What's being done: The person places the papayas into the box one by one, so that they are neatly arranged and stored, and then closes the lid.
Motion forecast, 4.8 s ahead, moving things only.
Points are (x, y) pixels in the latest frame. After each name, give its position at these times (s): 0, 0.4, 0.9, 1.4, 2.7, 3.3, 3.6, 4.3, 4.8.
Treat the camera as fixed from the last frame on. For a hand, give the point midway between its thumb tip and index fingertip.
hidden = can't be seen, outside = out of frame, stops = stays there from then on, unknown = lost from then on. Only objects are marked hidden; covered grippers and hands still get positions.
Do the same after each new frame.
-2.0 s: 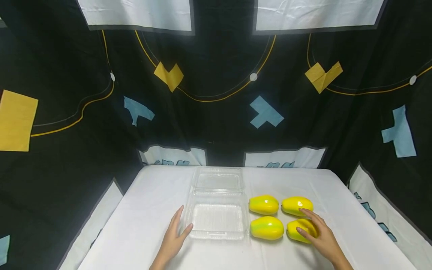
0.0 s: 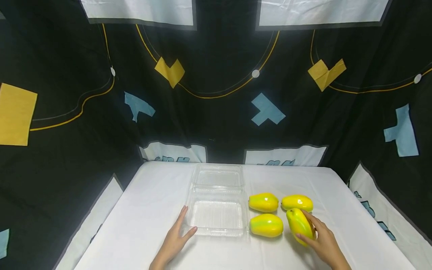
yellow papaya: (300, 226) (286, 209) (252, 195) (221, 190) (203, 199) stops
right hand: (291, 220) (277, 205) (245, 191) (214, 188) (196, 196) (195, 197) (195, 197) (200, 196) (218, 194)

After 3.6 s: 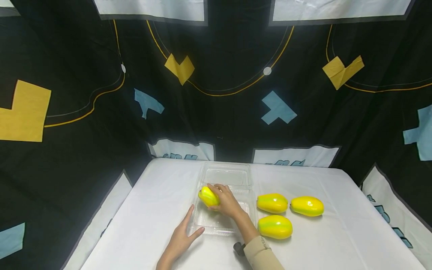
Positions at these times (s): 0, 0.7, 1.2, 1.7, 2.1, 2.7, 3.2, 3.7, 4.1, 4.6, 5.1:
yellow papaya: (275, 227) (275, 227) (275, 227) (275, 227) (275, 227) (272, 225) (271, 226) (274, 225) (277, 224) (279, 219) (268, 211)
right hand: (203, 195) (208, 195) (226, 193) (252, 192) (258, 209) (259, 218) (261, 222) (265, 222) (268, 220) (270, 211) (260, 203)

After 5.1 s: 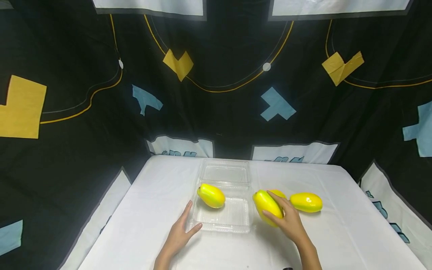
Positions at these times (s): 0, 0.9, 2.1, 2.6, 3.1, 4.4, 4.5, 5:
yellow papaya: (268, 208) (220, 201) (208, 210) stops
right hand: (259, 200) (212, 198) (201, 207) (199, 208) (199, 208) (235, 187) (248, 184) (288, 182)

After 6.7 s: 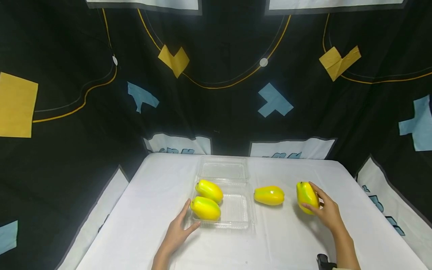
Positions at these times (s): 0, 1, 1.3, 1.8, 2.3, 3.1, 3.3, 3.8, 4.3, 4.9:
yellow papaya: (307, 198) (254, 178) (236, 182) (233, 190) stops
right hand: (299, 192) (248, 176) (230, 181) (225, 189) (224, 192) (226, 189) (234, 184) (253, 186) (260, 192) (264, 192)

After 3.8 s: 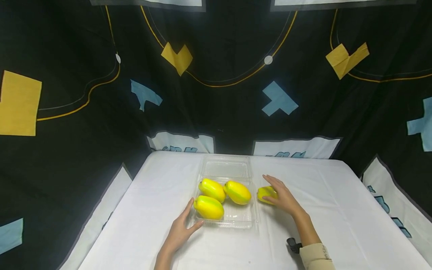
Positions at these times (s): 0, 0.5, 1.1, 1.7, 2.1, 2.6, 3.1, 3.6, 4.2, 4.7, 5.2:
yellow papaya: (269, 195) (273, 194) (276, 195) (259, 190) (242, 201) (238, 208) stops
right hand: (256, 186) (263, 192) (268, 191) (251, 189) (235, 200) (231, 206) (230, 206) (229, 207) (230, 204) (244, 167) (248, 156)

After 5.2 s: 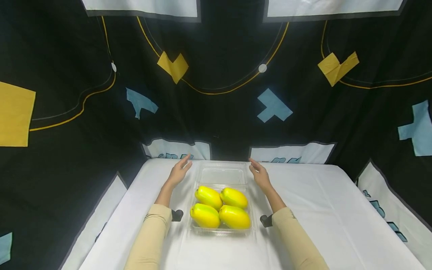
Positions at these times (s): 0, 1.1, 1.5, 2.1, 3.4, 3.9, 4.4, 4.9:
clear plastic box with hinged lid: (221, 198) (221, 191) (220, 188) (220, 191) (221, 210) stops
left hand: (186, 158) (191, 160) (188, 149) (187, 149) (186, 203) (184, 213) (184, 217) (184, 218)
right hand: (244, 162) (243, 164) (245, 154) (246, 153) (252, 202) (248, 215) stops

